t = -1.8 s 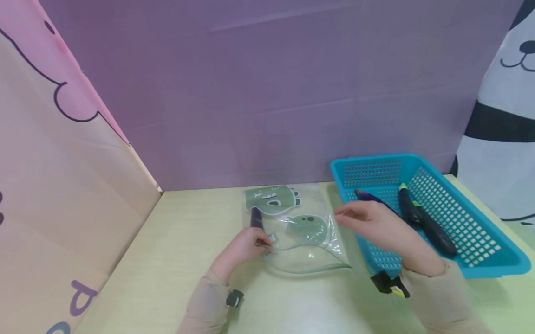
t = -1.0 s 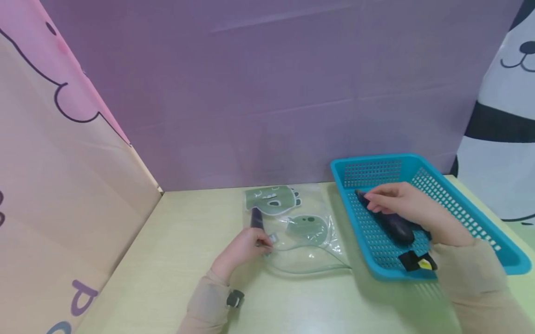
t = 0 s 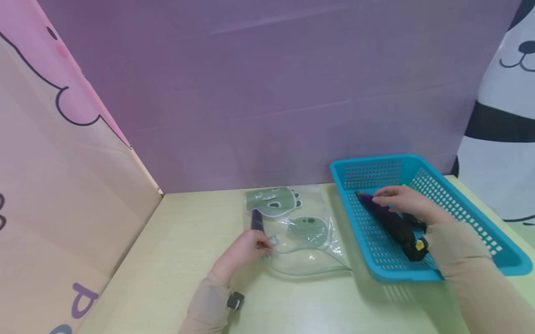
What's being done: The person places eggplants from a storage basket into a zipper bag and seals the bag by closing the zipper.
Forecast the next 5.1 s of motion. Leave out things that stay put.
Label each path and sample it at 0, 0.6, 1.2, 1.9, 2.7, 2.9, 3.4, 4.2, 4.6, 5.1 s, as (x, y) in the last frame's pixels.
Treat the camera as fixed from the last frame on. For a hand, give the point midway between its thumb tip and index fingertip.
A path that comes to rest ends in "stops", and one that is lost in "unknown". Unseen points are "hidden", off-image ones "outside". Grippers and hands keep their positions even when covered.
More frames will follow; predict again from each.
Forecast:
large purple eggplant: (388, 220) (388, 220) (388, 220) (386, 222) (387, 221) (387, 218) (382, 211) (378, 205) stops
right hand: (374, 196) (374, 202) (376, 209) (383, 210) (383, 209) (381, 206) (380, 198) (379, 191) stops

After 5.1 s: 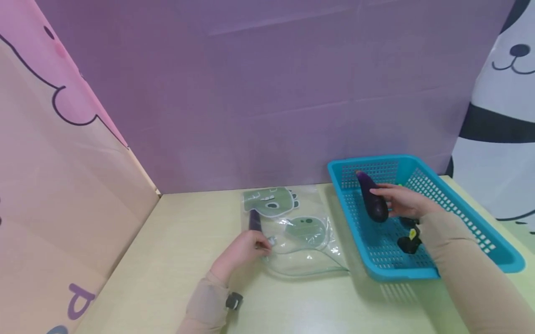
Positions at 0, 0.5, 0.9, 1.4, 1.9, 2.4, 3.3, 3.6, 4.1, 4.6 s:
large purple eggplant: (373, 198) (375, 193) (375, 192) (377, 186) (375, 182) (374, 181) (364, 179) (356, 180) (341, 184) (330, 198)
right hand: (375, 187) (373, 184) (375, 183) (379, 177) (379, 173) (379, 172) (369, 170) (360, 171) (345, 175) (331, 187)

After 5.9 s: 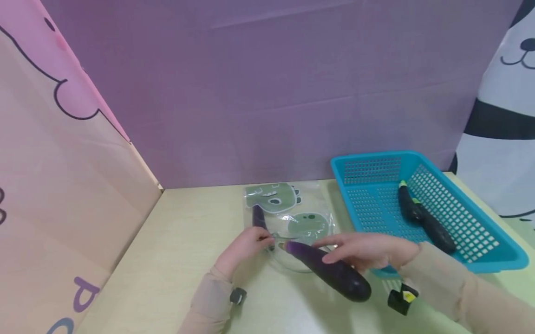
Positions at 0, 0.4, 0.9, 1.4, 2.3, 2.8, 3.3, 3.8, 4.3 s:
large purple eggplant: (329, 271) (327, 280) (322, 282) (312, 277) (302, 266) (300, 258) (296, 254) (292, 250) (288, 242)
right hand: (318, 253) (316, 261) (313, 264) (308, 262) (300, 256) (302, 248) (299, 246) (296, 243) (291, 235)

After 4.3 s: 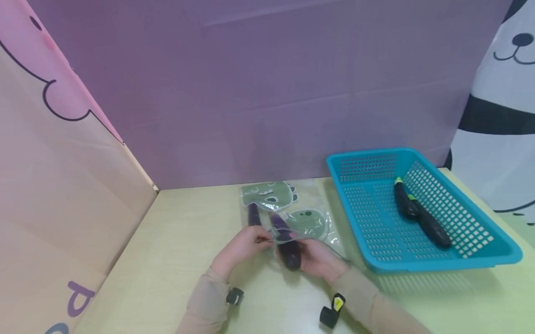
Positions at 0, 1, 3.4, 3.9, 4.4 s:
large purple eggplant: (285, 241) (278, 233) (272, 226) (269, 226) (267, 225)
right hand: (288, 234) (281, 226) (278, 231) unknown

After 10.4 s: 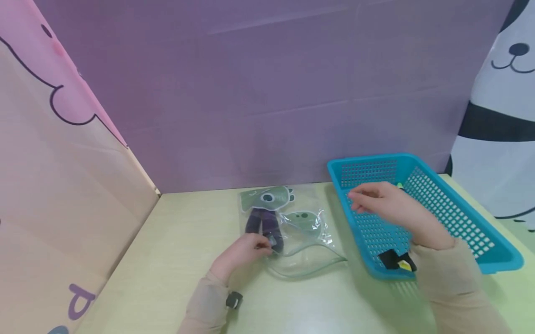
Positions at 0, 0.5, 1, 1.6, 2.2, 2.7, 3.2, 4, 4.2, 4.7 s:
right hand: (348, 197) (369, 193) (386, 192) (397, 192) (403, 192) (404, 194) (403, 202) (407, 203) stops

